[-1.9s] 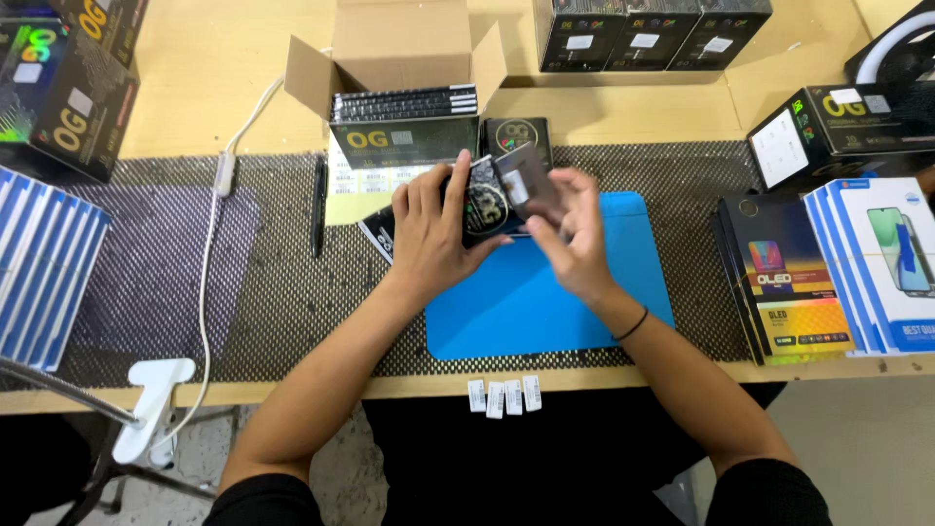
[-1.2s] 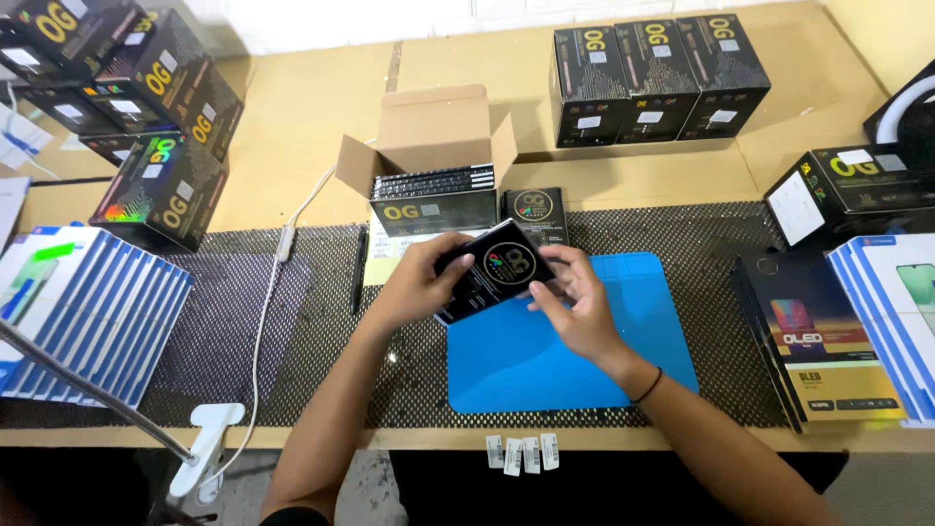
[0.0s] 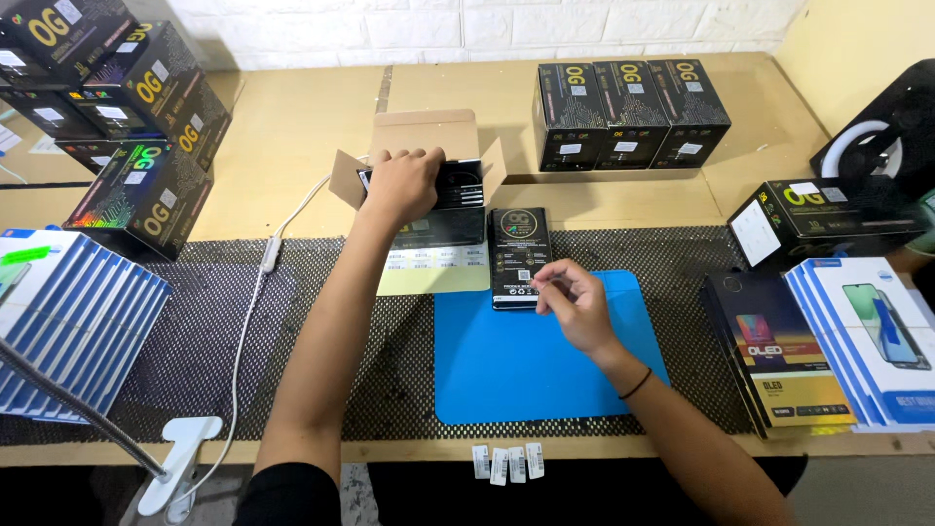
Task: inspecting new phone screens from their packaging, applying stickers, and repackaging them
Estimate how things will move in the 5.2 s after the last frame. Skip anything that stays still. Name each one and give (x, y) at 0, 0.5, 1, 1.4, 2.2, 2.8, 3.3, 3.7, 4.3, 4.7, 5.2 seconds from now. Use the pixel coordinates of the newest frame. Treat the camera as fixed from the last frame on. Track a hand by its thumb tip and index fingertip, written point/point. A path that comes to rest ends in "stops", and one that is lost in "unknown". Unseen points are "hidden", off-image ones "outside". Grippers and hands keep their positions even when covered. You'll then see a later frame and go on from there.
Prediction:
black OG bubble sleeve: (519, 254) (519, 254) (515, 256) (532, 247) (465, 285) (476, 301) (470, 290) (464, 294) (460, 288) (441, 270) (442, 288)
phone screen: hidden hidden hidden hidden hidden hidden (546, 262) (541, 268) (610, 244) (587, 275) (540, 302)
left hand: (429, 176)/(436, 167) (441, 181)/(440, 167) (484, 306)/(480, 301) (470, 298)/(467, 300) (495, 330)/(452, 247) (495, 332)/(498, 277) (499, 321)/(480, 256) (496, 325)/(480, 263) (490, 315)/(473, 254) (465, 301)/(434, 251) (523, 367)/(516, 348)
right hand: (540, 284)/(536, 280) (547, 272)/(541, 267) (542, 266)/(552, 258) (566, 255)/(571, 241) (511, 341)/(514, 296) (518, 313)/(528, 312) (595, 243)/(589, 269) (585, 252)/(579, 274) (677, 228)/(661, 220) (644, 233)/(623, 229) (575, 255)/(583, 250)

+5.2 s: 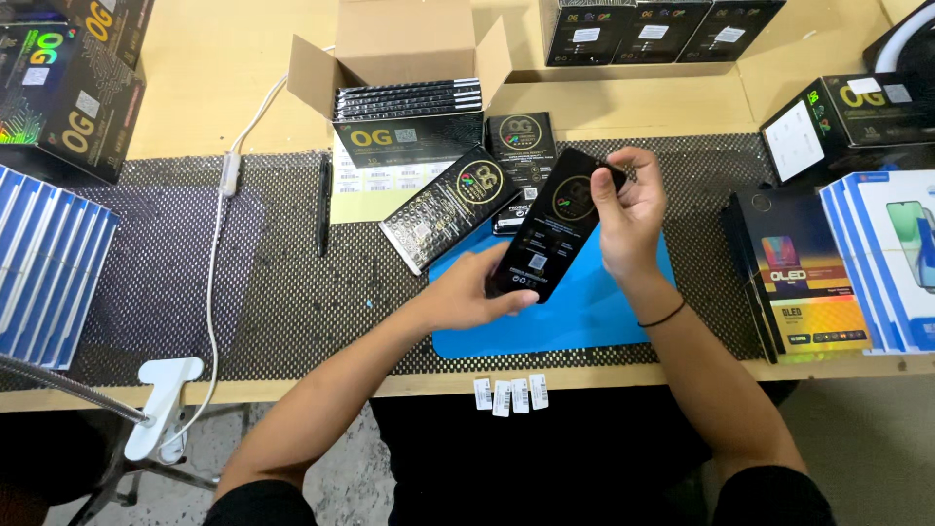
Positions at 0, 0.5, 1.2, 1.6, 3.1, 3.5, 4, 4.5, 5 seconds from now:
phone screen: (557, 225) (545, 225) (511, 184) (455, 143) (478, 150) (456, 144) (470, 142) stops
left hand: (537, 299)/(529, 278) (530, 294)/(537, 237) (510, 245)/(502, 210) (479, 219)/(453, 178) (487, 230)/(461, 175) (472, 218)/(443, 160) (469, 230)/(446, 166) (478, 229)/(455, 161) (473, 224)/(454, 162)
right hand: (601, 168)/(609, 161) (595, 170)/(602, 161) (545, 196)/(551, 196) (587, 190)/(589, 191) (603, 198)/(607, 201) (491, 286)/(491, 287) (454, 361)/(473, 363) (453, 364)/(470, 366) (455, 356)/(472, 358)

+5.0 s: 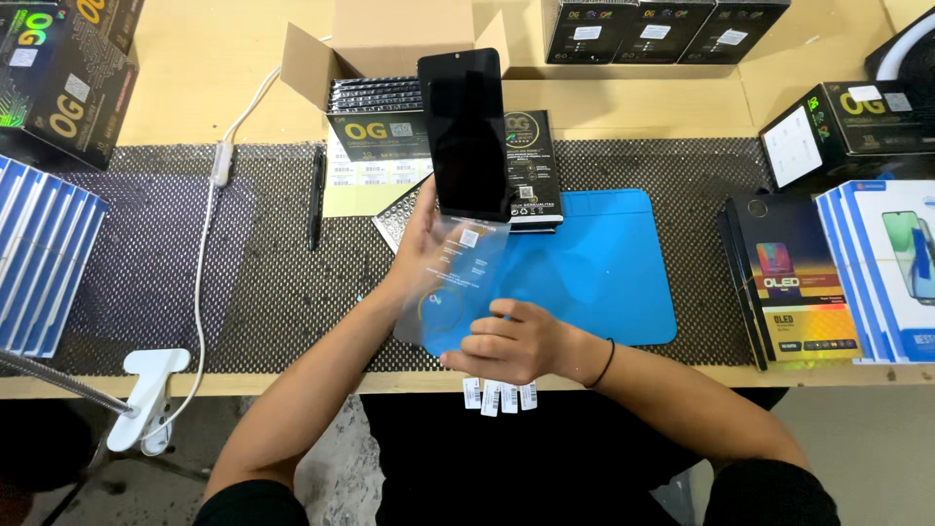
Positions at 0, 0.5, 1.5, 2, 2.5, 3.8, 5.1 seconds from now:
phone screen: (467, 137) (471, 141) (474, 148) (467, 149) (496, 159) (529, 188) (536, 193)
left hand: (467, 221)/(450, 158) (468, 225)/(450, 158) (472, 220)/(460, 166) (469, 218)/(455, 162) (486, 235)/(477, 168) (503, 262)/(511, 202) (506, 257)/(514, 199)
right hand: (444, 355)/(461, 357) (480, 330)/(477, 333) (546, 202)/(579, 176) (488, 238)/(477, 225) (517, 217)/(512, 214) (596, 173)/(599, 138) (547, 192)/(550, 187)

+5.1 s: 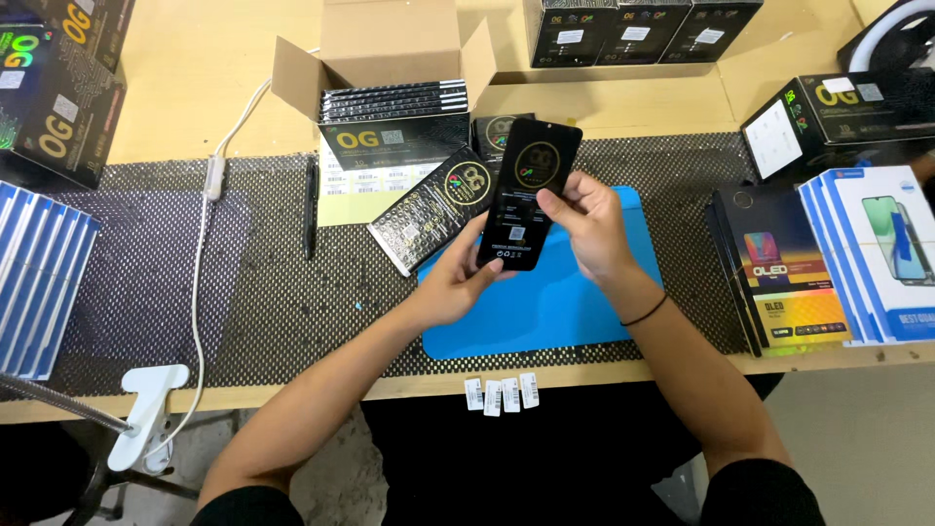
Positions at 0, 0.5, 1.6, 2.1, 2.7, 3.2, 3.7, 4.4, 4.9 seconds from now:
phone screen: (527, 194) (524, 191) (520, 199) (494, 225) (494, 233) (493, 228) (493, 232) (531, 187) (527, 193)
left hand: (501, 258)/(506, 202) (496, 253)/(503, 201) (505, 265)/(510, 217) (473, 224)/(477, 235) (473, 220)/(477, 255) (480, 231)/(479, 247) (463, 222)/(476, 249) (505, 256)/(504, 268) (529, 282)/(490, 202)
right hand: (538, 193)/(540, 188) (572, 166)/(545, 177) (548, 191)/(534, 180) (514, 219)/(503, 225) (518, 222)/(505, 230) (520, 220)/(513, 232) (522, 217)/(506, 220) (558, 179)/(543, 170) (535, 221)/(540, 203)

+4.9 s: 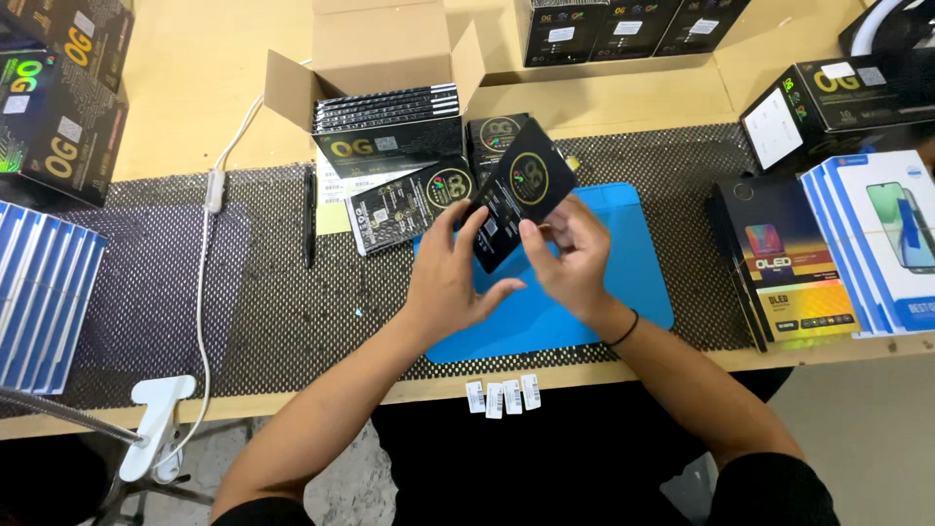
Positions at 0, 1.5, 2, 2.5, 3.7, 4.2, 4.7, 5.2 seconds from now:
phone screen: (519, 194) (497, 150) (496, 155) (486, 165) (570, 110) (532, 126) (531, 129) (454, 191)
left hand: (524, 283)/(481, 204) (491, 245)/(501, 263) (471, 255)/(480, 278) (504, 263)/(504, 254) (528, 302)/(534, 293) (517, 283)/(522, 272) (495, 277)/(455, 230) (439, 217)/(440, 181)
right hand: (528, 221)/(533, 203) (517, 211)/(505, 225) (520, 213)/(504, 225) (508, 225)/(502, 237) (590, 158)/(572, 170) (553, 185)/(540, 200) (549, 186)/(535, 191) (489, 245)/(489, 256)

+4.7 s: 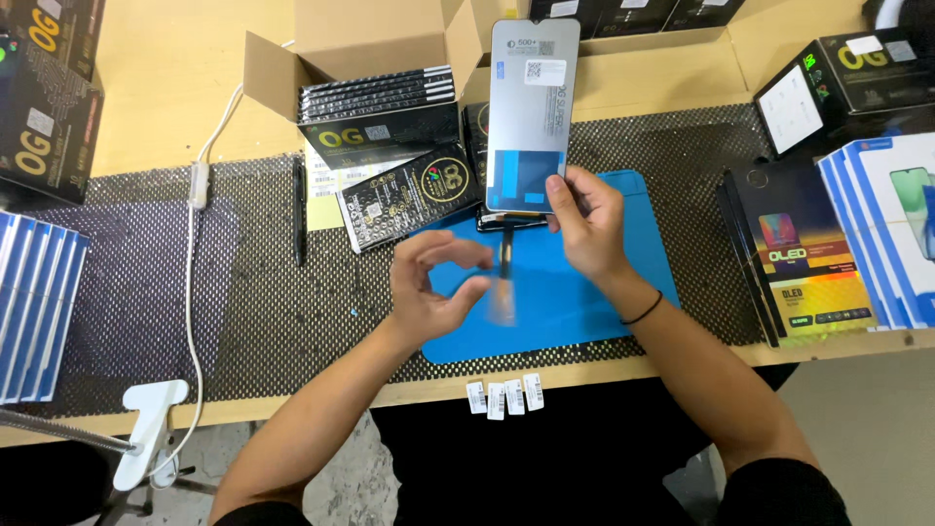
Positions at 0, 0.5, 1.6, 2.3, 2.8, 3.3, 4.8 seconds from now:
black OG bubble sleeve: (409, 197) (409, 197) (409, 197) (409, 197) (409, 197) (409, 197) (413, 226)
phone screen: (530, 117) (450, 187) (469, 230) (481, 211) (475, 210) (474, 215) (567, 132)
white barcode sticker: (533, 392) (533, 392) (530, 390) (485, 235) (483, 209) (483, 207) (580, 128)
left hand: (495, 279)/(451, 230) (434, 216)/(433, 177) (455, 230)/(449, 204) (468, 232)/(461, 203) (466, 238)/(459, 204) (470, 241)/(455, 204) (474, 257)/(419, 174)
right hand: (551, 178)/(536, 183) (487, 243)/(488, 254) (532, 380)/(541, 394) (483, 283)/(487, 242) (482, 207)/(482, 184) (492, 194)/(514, 162) (589, 126)/(647, 97)

